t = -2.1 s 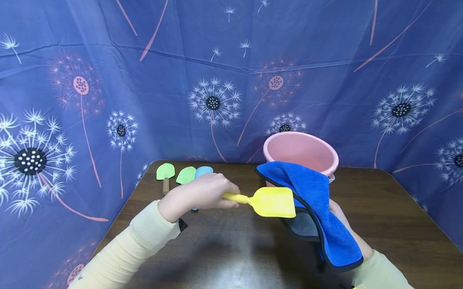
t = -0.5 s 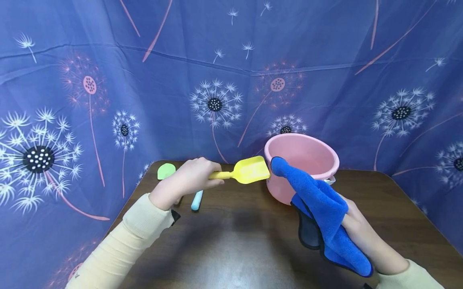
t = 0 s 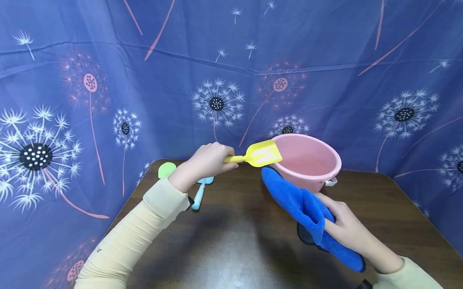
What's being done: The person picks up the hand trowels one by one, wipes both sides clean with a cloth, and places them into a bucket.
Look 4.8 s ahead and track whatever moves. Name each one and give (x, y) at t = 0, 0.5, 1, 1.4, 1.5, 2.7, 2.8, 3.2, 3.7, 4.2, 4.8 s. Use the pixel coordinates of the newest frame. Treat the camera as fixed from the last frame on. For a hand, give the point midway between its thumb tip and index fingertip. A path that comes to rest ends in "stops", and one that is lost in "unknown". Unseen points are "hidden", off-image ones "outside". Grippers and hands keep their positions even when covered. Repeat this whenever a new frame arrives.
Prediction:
yellow plastic trowel: (250, 157) (269, 148) (284, 147) (293, 154) (296, 155) (294, 168) (294, 169) (295, 171) hidden hidden hidden
blue cleaning cloth: (309, 212) (302, 215) (298, 219) (296, 221) (293, 222) (282, 234) (282, 234) (277, 233) (275, 233) (280, 230) (288, 228)
left hand: (238, 166) (257, 154) (275, 149) (286, 150) (290, 150) (294, 156) (293, 158) (293, 163) (291, 164) (290, 157) (291, 161)
right hand: (313, 208) (309, 213) (304, 217) (300, 218) (299, 220) (288, 229) (288, 229) (283, 228) (281, 228) (286, 226) (295, 224)

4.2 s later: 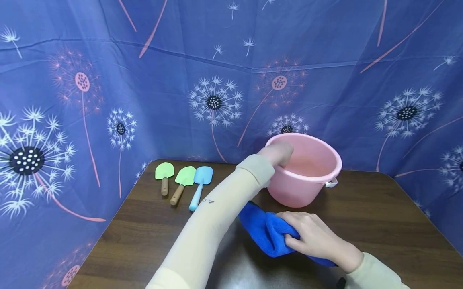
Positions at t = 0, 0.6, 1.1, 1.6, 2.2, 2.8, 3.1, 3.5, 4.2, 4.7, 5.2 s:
blue cleaning cloth: (278, 233) (286, 231) (294, 227) (296, 227) (297, 230) (296, 231) (295, 231) (296, 231) (297, 228) (300, 222) (299, 214)
light blue trowel: (200, 185) (200, 185) (200, 185) (200, 185) (200, 185) (202, 190) (201, 189) (202, 190) (202, 186) (203, 185) (215, 201)
left hand: (289, 158) (290, 162) (263, 170) (228, 185) (201, 195) (200, 202) (201, 200) (200, 200) (197, 192) (196, 188) (204, 195)
right hand: (284, 229) (293, 226) (303, 224) (307, 224) (310, 227) (310, 229) (309, 228) (309, 229) (312, 225) (315, 219) (315, 210)

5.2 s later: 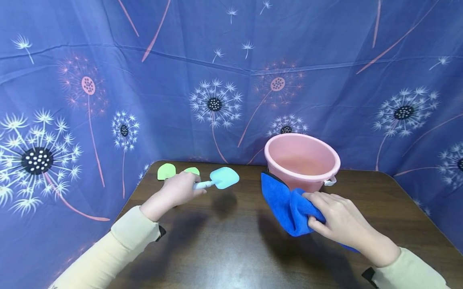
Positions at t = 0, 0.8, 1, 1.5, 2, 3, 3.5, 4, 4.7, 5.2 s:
blue cleaning cloth: (297, 211) (292, 195) (289, 194) (280, 195) (274, 198) (274, 204) (280, 207) (287, 207) (297, 207) (297, 198)
light blue trowel: (212, 183) (239, 198) (246, 201) (256, 200) (254, 199) (255, 204) (249, 206) (242, 208) (234, 210) (237, 205)
left hand: (205, 193) (224, 209) (230, 212) (242, 211) (248, 210) (243, 215) (234, 217) (227, 219) (218, 219) (219, 215)
right hand: (313, 206) (307, 190) (304, 189) (294, 189) (282, 196) (285, 203) (292, 203) (299, 201) (310, 203) (309, 193)

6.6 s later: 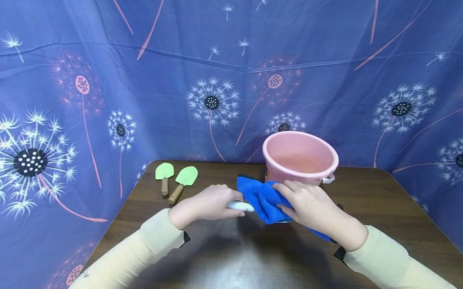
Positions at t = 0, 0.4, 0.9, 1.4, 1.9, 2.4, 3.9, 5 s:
blue cleaning cloth: (271, 201) (272, 202) (275, 203) (280, 204) (288, 206) (294, 208) (271, 197) (261, 205)
light blue trowel: (251, 209) (253, 209) (256, 209) (247, 211) (236, 214) (226, 207) (246, 208) (240, 207)
left hand: (245, 214) (247, 214) (243, 214) (231, 217) (219, 220) (211, 215) (232, 213) (239, 214)
right hand: (281, 199) (283, 201) (287, 202) (294, 205) (302, 207) (306, 206) (285, 195) (269, 206)

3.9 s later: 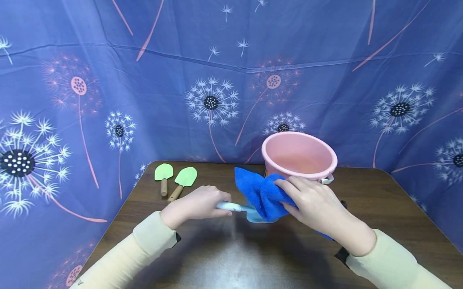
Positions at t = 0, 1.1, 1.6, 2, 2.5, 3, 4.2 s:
blue cleaning cloth: (271, 197) (260, 205) (263, 206) (267, 208) (272, 210) (278, 209) (294, 213)
light blue trowel: (245, 209) (239, 208) (242, 209) (243, 209) (237, 210) (229, 209) (227, 189)
left hand: (231, 213) (238, 214) (234, 213) (229, 213) (221, 215) (213, 214) (212, 196)
right hand: (285, 195) (268, 206) (271, 206) (278, 208) (284, 210) (290, 209) (294, 206)

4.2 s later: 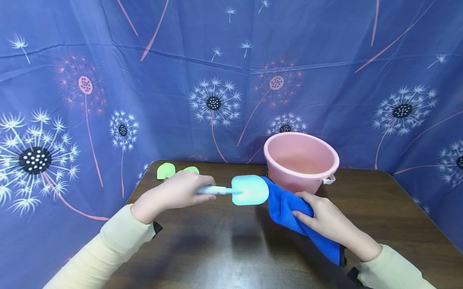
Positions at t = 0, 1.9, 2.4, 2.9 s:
light blue trowel: (231, 190) (272, 190) (271, 194) (260, 194)
left hand: (215, 198) (257, 197) (255, 202) (245, 202)
right hand: (298, 208) (288, 171) (289, 178) (308, 204)

